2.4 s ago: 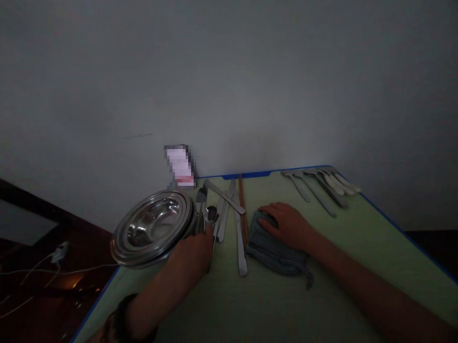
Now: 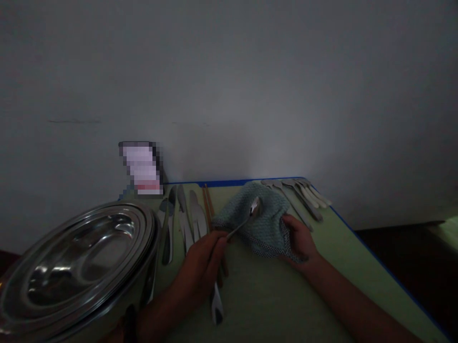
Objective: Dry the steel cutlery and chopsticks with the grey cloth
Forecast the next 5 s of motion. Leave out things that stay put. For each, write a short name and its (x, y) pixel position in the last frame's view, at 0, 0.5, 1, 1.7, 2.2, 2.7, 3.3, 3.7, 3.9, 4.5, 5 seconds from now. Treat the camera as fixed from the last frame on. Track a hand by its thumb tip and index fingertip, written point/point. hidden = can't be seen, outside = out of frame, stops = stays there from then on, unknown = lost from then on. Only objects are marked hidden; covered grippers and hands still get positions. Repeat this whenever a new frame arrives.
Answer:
grey knitted cloth: (258, 221) (272, 227) (263, 225) (254, 232) (255, 231) (253, 228) (258, 223) (256, 223) (262, 223) (259, 230) (260, 235)
steel spoon with squared bowl: (238, 228) (238, 221) (248, 230) (240, 245) (232, 226) (228, 223) (229, 219) (229, 221) stops
left hand: (223, 239)/(232, 244) (225, 238)/(230, 233) (233, 256)/(244, 234) (233, 254)/(241, 243) (224, 237)/(227, 230) (222, 232)/(225, 223) stops
right hand: (279, 215)/(259, 213) (288, 209)/(267, 214) (268, 219)/(258, 219) (255, 227)/(253, 219) (272, 207)/(267, 204) (266, 253)/(264, 245) (248, 252)/(248, 236) (251, 247)/(252, 232) (264, 237)/(261, 234) (257, 245)/(258, 234) (265, 232)/(261, 230)

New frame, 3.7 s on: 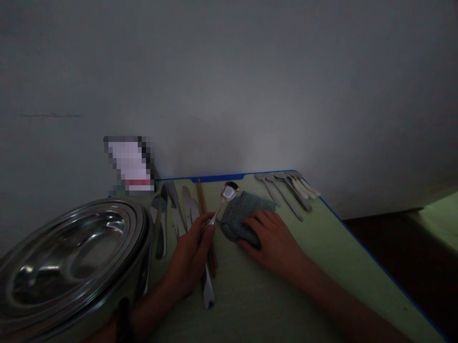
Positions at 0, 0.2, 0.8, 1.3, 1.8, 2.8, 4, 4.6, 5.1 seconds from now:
grey knitted cloth: (246, 215) (252, 214) (249, 221) (250, 225) (248, 230) (258, 224) (255, 253) (251, 232) (250, 234)
steel spoon with squared bowl: (217, 212) (217, 213) (218, 214) (218, 214) (217, 214) (231, 224) (232, 246) (225, 245) (222, 231)
left hand: (212, 225)/(215, 216) (212, 226)/(216, 217) (212, 227)/(216, 218) (213, 226)/(216, 217) (213, 226)/(216, 217) (221, 237)/(227, 229) (220, 256)/(228, 252) (222, 250)/(229, 245) (218, 237)/(220, 228)
right hand: (242, 238)/(244, 224) (255, 228)/(252, 225) (248, 236)/(249, 226) (256, 223)/(252, 222) (252, 222)/(250, 219) (263, 210)/(260, 201) (252, 248)/(239, 238) (256, 214)/(247, 217) (254, 225)/(248, 215)

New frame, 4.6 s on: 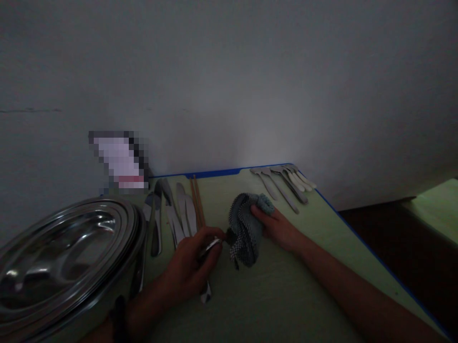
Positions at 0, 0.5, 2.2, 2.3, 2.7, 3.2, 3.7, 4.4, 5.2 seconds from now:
grey knitted cloth: (246, 227) (246, 229) hidden (263, 226) (252, 231) (254, 233) (262, 250) (258, 220) (247, 231)
steel spoon with squared bowl: (219, 241) (216, 227) (232, 224) (232, 224) (228, 225) (228, 227) (227, 240) (241, 234) (236, 225)
left hand: (217, 247)/(223, 241) (212, 234)/(214, 224) (212, 233)/(220, 228) (212, 234)/(220, 228) (210, 232)/(217, 228) (209, 232)/(215, 231) (213, 243)/(222, 241) (220, 269)/(243, 246) (222, 252)/(229, 253)
right hand: (250, 208)/(242, 212) (248, 220)/(243, 210) unknown

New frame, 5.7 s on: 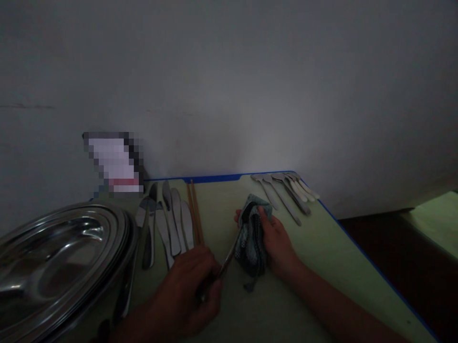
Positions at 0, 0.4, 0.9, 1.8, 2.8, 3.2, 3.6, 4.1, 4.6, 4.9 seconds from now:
grey knitted cloth: (252, 234) (256, 234) (252, 239) (252, 248) (256, 234) (253, 235) (253, 236) (254, 234) (246, 250) (242, 253)
steel spoon with squared bowl: (232, 252) (229, 254) (229, 254) (237, 261) (233, 251) (227, 243) (227, 247) (233, 251) (241, 245) (243, 233)
left hand: (212, 277)/(214, 289) (205, 283)/(206, 297) (206, 274)/(203, 293) (235, 295)/(219, 297) (219, 279)/(214, 288) (204, 266)/(207, 281) (207, 269)/(212, 278) (215, 274)/(212, 289) (233, 290)/(223, 290) (228, 278)/(220, 288)
right hand: (259, 208)/(243, 212) (273, 203)/(247, 210) (246, 223)/(238, 218) (254, 213)/(243, 228) (255, 209)/(246, 213) (248, 222)/(246, 211) (261, 207)/(247, 216) (259, 205)/(249, 211) (255, 214)/(244, 226) (250, 220)/(238, 234)

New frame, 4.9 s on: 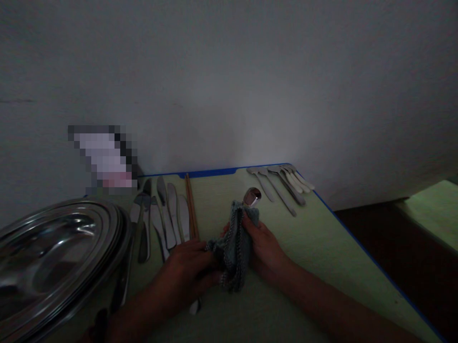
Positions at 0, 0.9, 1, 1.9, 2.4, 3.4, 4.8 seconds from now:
grey knitted cloth: (235, 244) (277, 258) (290, 252) (277, 233) (278, 230) (254, 262) (265, 263)
steel spoon with squared bowl: (236, 225) (239, 253) (243, 247) (244, 235) (247, 231) (228, 265) (238, 262)
left hand: (222, 269)/(215, 279) (212, 255)/(224, 250) (209, 251)/(221, 246) (207, 244)/(218, 235) (222, 258)/(220, 228) (224, 277)/(232, 252) (227, 278)/(233, 252)
right hand: (243, 211)/(231, 226) (260, 257)/(269, 267) (271, 245)/(279, 256) (263, 230)/(261, 233) (268, 227)/(268, 231) (234, 260)/(251, 267) (245, 260)/(253, 264)

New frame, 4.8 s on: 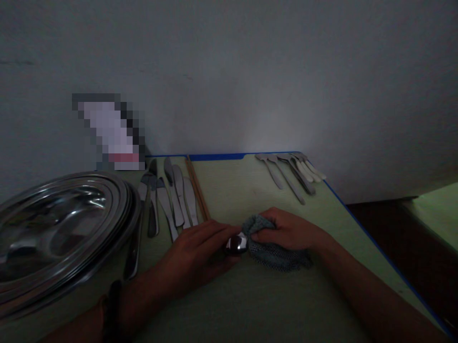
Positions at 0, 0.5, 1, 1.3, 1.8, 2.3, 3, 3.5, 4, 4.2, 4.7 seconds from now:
grey knitted cloth: (272, 245) (286, 244) (284, 244) (282, 246) (282, 246) (282, 245) (285, 248) (287, 243) (284, 256) (308, 245) (303, 243)
steel spoon with squared bowl: (245, 242) (251, 237) (251, 235) (250, 237) (249, 233) (249, 233) (248, 236) (245, 237) (244, 247) (246, 244) (242, 239)
left hand: (232, 256)/(240, 232) (230, 252)/(235, 228) (233, 249)/(237, 226) (233, 250)/(244, 234) (218, 221)/(227, 221) (229, 243)/(230, 224) (230, 244)/(225, 231) (226, 241)/(226, 253) (229, 254)/(228, 255) (228, 252)/(229, 249) (222, 245)/(225, 241)
right hand: (252, 241)/(258, 245) (267, 240)/(271, 245) (263, 238)/(268, 243) (259, 241)/(263, 244) (260, 242)/(265, 243) (259, 238)/(266, 241) (260, 243)/(264, 246) (261, 235)/(270, 242) (258, 250)/(270, 254) (281, 238)/(285, 244) (280, 235)/(283, 240)

